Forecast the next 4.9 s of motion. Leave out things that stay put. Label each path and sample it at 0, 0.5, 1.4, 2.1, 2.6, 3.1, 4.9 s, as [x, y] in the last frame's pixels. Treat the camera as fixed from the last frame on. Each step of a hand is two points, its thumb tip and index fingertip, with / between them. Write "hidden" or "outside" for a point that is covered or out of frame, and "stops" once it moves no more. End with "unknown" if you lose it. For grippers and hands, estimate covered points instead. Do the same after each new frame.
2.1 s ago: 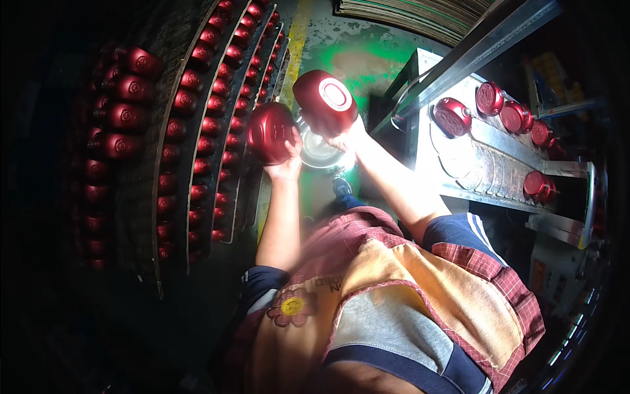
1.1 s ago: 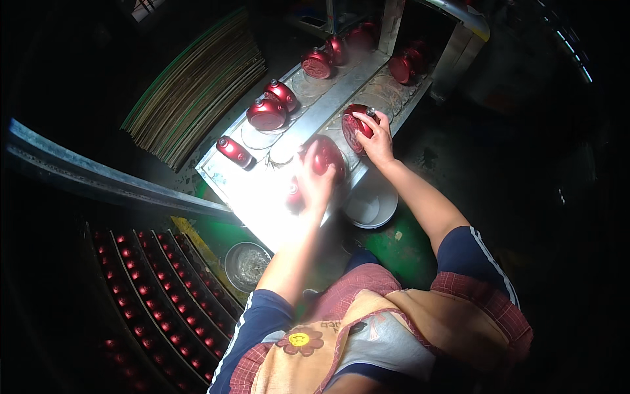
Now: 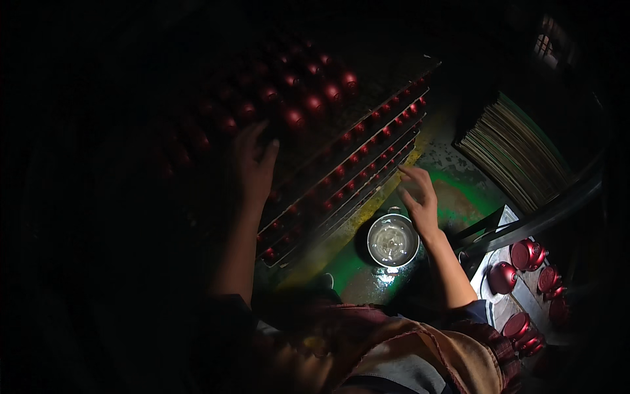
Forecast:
round red bottle: hidden [270, 137] [385, 200] [450, 273] [505, 290] [504, 307] hidden
round red bottle: [292, 115] [297, 101] [446, 213] [511, 370] [530, 348] [539, 349] hidden
round red bottle: hidden hidden [491, 304] [491, 304] [491, 304] [505, 315] hidden
left hand: [275, 143]/[264, 122] [280, 136]/[265, 124] [377, 201]/[399, 198] [450, 260]/[463, 254] [503, 289]/[515, 272] [497, 316]/[509, 308] [239, 132]/[218, 106]
right hand: [401, 191]/[400, 170] [298, 113]/[286, 92] [453, 213]/[446, 200] [517, 376]/[523, 375] [528, 351]/[539, 345] [512, 327]/[526, 322] [332, 101]/[320, 78]

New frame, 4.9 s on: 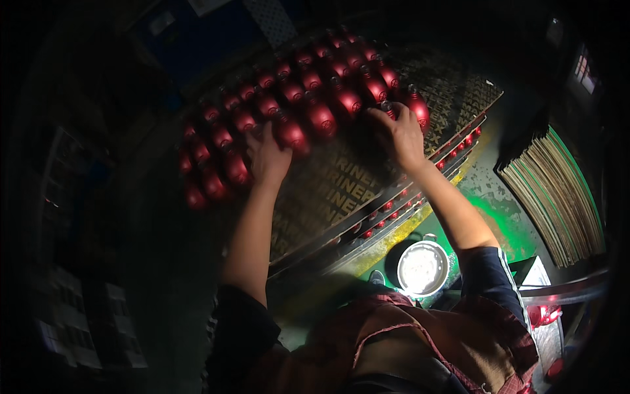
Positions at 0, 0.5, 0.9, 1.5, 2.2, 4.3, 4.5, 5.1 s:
round red bottle: [262, 148] [284, 199] [371, 240] [430, 243] [426, 297] hidden hidden hidden
round red bottle: [388, 126] [413, 169] [453, 246] [479, 260] [550, 357] hidden hidden hidden
left hand: [287, 151]/[267, 123] [281, 214]/[261, 179] [355, 239]/[385, 233] [422, 239]/[441, 237] [423, 287]/[431, 282] [519, 380]/[527, 372] [492, 392]/[500, 383] [247, 273]/[227, 257]
right hand: [381, 131]/[371, 108] [414, 180]/[425, 153] [477, 250]/[471, 235] [486, 258]/[483, 248] unknown

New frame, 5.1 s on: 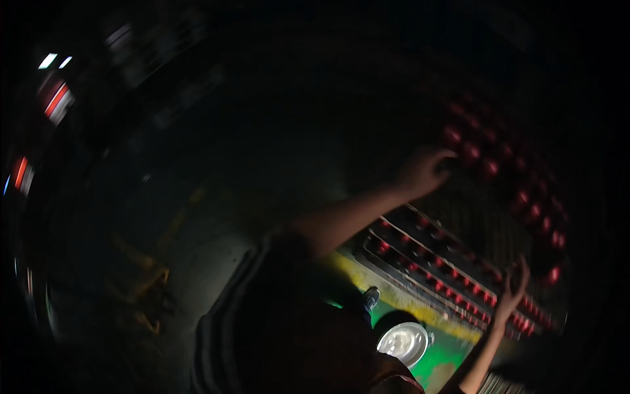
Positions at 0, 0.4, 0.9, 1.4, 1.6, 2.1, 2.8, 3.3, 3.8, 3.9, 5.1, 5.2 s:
round red bottle: hidden [455, 134] [441, 127] [450, 224] [467, 286] [466, 313] [418, 370] outside outside outside hidden hidden
round red bottle: hidden hidden [489, 162] [483, 291] [477, 334] [467, 354] outside outside hidden hidden hidden hidden
left hand: [447, 184]/[454, 166] [462, 141]/[470, 125] [449, 138]/[453, 122] [444, 198]/[452, 197] [469, 270]/[474, 291] [467, 307]/[472, 320] [434, 366]/[436, 368] outside outside outside [441, 251]/[452, 241] [456, 195]/[466, 182]
right hand: [505, 279]/[516, 263] [491, 158]/[493, 142] [485, 161]/[492, 145] [493, 308]/[496, 301] [476, 343]/[479, 330] [467, 362]/[473, 351] outside unknown

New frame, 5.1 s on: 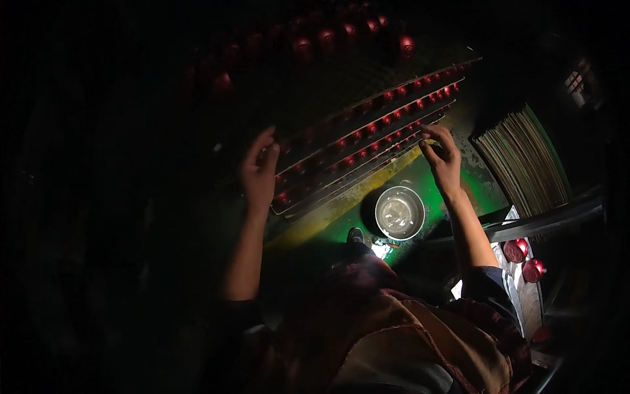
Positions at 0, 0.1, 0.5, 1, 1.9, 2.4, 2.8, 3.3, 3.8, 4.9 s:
round red bottle: hidden hidden [217, 71] [227, 82] [384, 140] [386, 159] [439, 211] [465, 241] hidden [503, 312]
round red bottle: hidden hidden [296, 40] [306, 58] [435, 151] [444, 224] [506, 349] [510, 337] [514, 339] hidden
round red bottle: hidden hidden hidden hidden [503, 215] [503, 215] [503, 215] [503, 215] [499, 310] [513, 323]
left hand: [276, 149]/[273, 132] [235, 105]/[228, 88] [240, 67]/[228, 51] [232, 87]/[219, 69] [376, 133]/[394, 139] [380, 148]/[395, 158] [464, 238]/[467, 231] [484, 285]/[495, 272] unknown
right hand: [422, 142]/[421, 127] [376, 85]/[374, 63] [282, 49]/[279, 29] [311, 61]/[313, 36] [442, 157]/[438, 143] [462, 234]/[463, 222] [505, 348]/[515, 349] [508, 327]/[517, 324] [504, 300]/[519, 290] [504, 320]/[514, 319]

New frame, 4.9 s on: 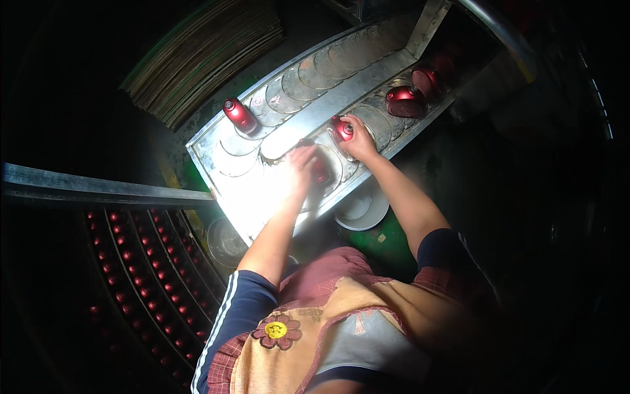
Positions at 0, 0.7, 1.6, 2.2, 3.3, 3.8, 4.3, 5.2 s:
round red bottle: [313, 165] [352, 144] hidden hidden hidden hidden hidden hidden
round red bottle: hidden hidden [117, 355] [149, 299] [244, 231] [287, 208] hidden hidden
round red bottle: hidden hidden [94, 304] [146, 264] [361, 170] [360, 151] hidden hidden
left hand: [316, 159]/[317, 144] [196, 303]/[192, 293] [116, 354]/[110, 357] [146, 307]/[146, 289] [255, 239]/[236, 218] [292, 239]/[282, 216] [155, 374]/[151, 371] outside
right hand: [341, 140]/[345, 115] [340, 129]/[347, 110] [93, 302]/[80, 291] [146, 257]/[140, 267] [363, 174]/[371, 154] [364, 159]/[367, 141] [150, 327]/[141, 327] [132, 369]/[122, 369]

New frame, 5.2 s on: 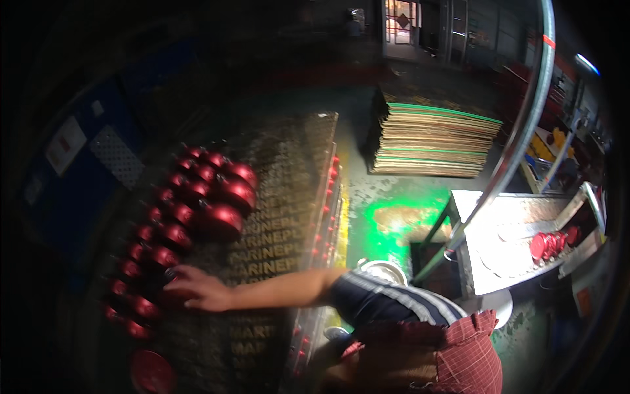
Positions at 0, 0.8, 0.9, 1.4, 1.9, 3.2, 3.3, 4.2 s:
round red bottle: [153, 372] [352, 277] [356, 275] [385, 287] [499, 258] hidden hidden hidden
round red bottle: [177, 287] [386, 247] [390, 247] [458, 278] [522, 254] hidden hidden hidden
round red bottle: hidden hidden hidden hidden hidden [156, 254] [156, 255] [356, 278]
round red bottle: hidden hidden hidden hidden hidden [207, 217] [208, 217] [397, 246]
left hand: [147, 370]/[126, 367] [339, 283]/[357, 265] [344, 281]/[360, 264] [375, 285]/[376, 274] [501, 264]/[503, 246] [168, 243]/[153, 236] [168, 246]/[153, 241] [343, 284]/[361, 265]
right hand: [187, 302]/[166, 283] [397, 240]/[382, 241] [400, 241]/[385, 241] [471, 271]/[463, 261] [516, 258]/[521, 247] [209, 223]/[192, 212] [210, 224]/[193, 214] [402, 237]/[387, 241]

